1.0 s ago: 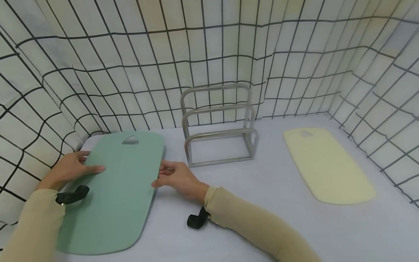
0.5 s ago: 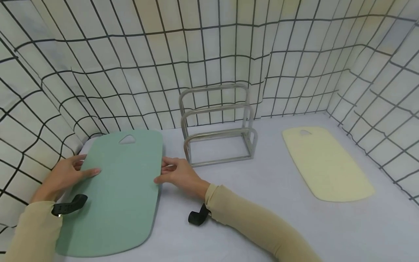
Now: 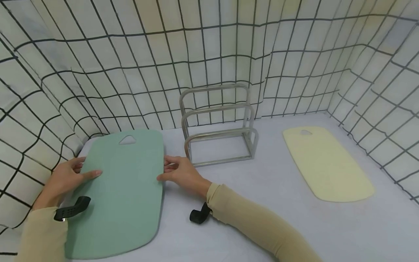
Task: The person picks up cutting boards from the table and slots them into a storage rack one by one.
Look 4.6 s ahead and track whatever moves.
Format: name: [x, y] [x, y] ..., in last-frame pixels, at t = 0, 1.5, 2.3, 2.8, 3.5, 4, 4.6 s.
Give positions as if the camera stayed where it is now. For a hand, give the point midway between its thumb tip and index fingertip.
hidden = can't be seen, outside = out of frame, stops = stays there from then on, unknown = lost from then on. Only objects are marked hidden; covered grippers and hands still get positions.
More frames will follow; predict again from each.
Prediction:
green cutting board: [119, 188] [118, 187] [114, 185] [112, 182] stops
left hand: [82, 164] [76, 164] [63, 161] [58, 159] [51, 157] stops
right hand: [152, 166] [154, 163] [152, 160] [152, 158] stops

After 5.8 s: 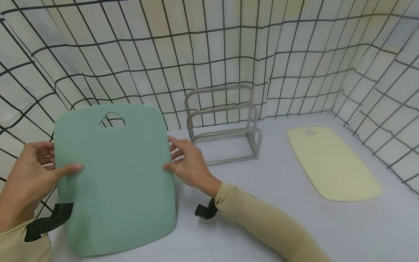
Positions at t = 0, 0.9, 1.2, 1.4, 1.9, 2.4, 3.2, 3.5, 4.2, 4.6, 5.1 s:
green cutting board: [117, 178] [115, 176] [113, 175] [112, 174] [111, 172] [111, 170] [109, 168] [108, 167] [106, 164] [107, 161] [106, 159]
left hand: [59, 155] [53, 154] [52, 153] [51, 152] [48, 150] [49, 150] [45, 151] [44, 151] [43, 148] [42, 146] [39, 144]
right hand: [158, 152] [157, 150] [157, 149] [157, 149] [157, 147] [157, 145] [156, 143] [156, 142] [156, 141] stops

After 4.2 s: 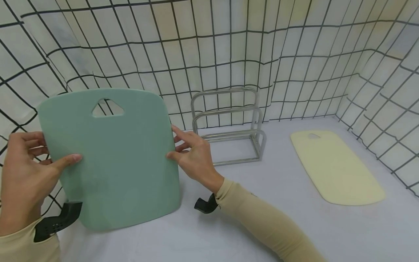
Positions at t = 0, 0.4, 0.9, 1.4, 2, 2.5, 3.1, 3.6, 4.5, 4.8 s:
green cutting board: [115, 162] [115, 159] [115, 157] [114, 156] [114, 155] [114, 155] [115, 154] [115, 152] [115, 148] [114, 145]
left hand: [55, 145] [55, 143] [52, 141] [51, 140] [50, 139] [52, 140] [51, 140] [52, 140] [53, 136] [52, 135]

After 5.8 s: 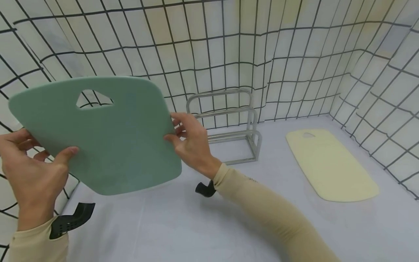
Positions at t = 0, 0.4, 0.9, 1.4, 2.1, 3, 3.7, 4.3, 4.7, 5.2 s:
green cutting board: [107, 140] [104, 138] [103, 135] [101, 133] [103, 131] [108, 127] [109, 124] [109, 121] [109, 120] [110, 118]
left hand: [46, 134] [42, 132] [39, 130] [36, 127] [41, 125] [47, 120] [53, 118] [52, 116] [54, 115] [53, 112]
right hand: [160, 126] [158, 124] [158, 121] [155, 119] [157, 117] [160, 112] [160, 109] [160, 107] stops

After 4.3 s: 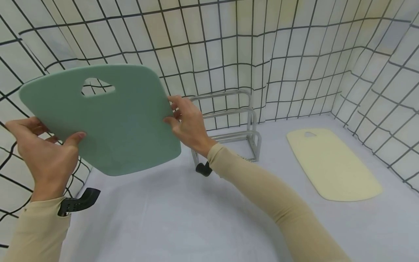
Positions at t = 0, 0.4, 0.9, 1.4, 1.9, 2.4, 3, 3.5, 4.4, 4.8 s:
green cutting board: [109, 124] [110, 123] [110, 121] [111, 120] [113, 117] [115, 114] [118, 111] [121, 110] [124, 108] [126, 107]
left hand: [55, 121] [57, 119] [56, 117] [59, 115] [62, 113] [64, 112] [69, 108] [71, 106] [77, 105] [79, 104]
right hand: [159, 110] [159, 109] [158, 107] [159, 106] [161, 104] [162, 102] [165, 99] [167, 97] [171, 96] [172, 96]

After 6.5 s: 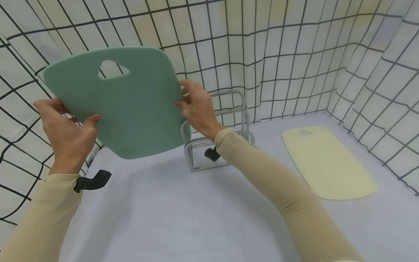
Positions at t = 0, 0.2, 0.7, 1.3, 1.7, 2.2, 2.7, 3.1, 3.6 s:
green cutting board: [121, 106] [122, 105] [127, 104] [129, 102] [131, 101] [135, 99] [137, 98] [140, 96] [144, 95]
left hand: [75, 104] [77, 103] [81, 102] [86, 100] [88, 98] [91, 98] [94, 96] [97, 94] [101, 92]
right hand: [169, 94] [170, 94] [174, 92] [177, 91] [179, 89] [181, 88] [184, 87] [187, 86] [190, 86]

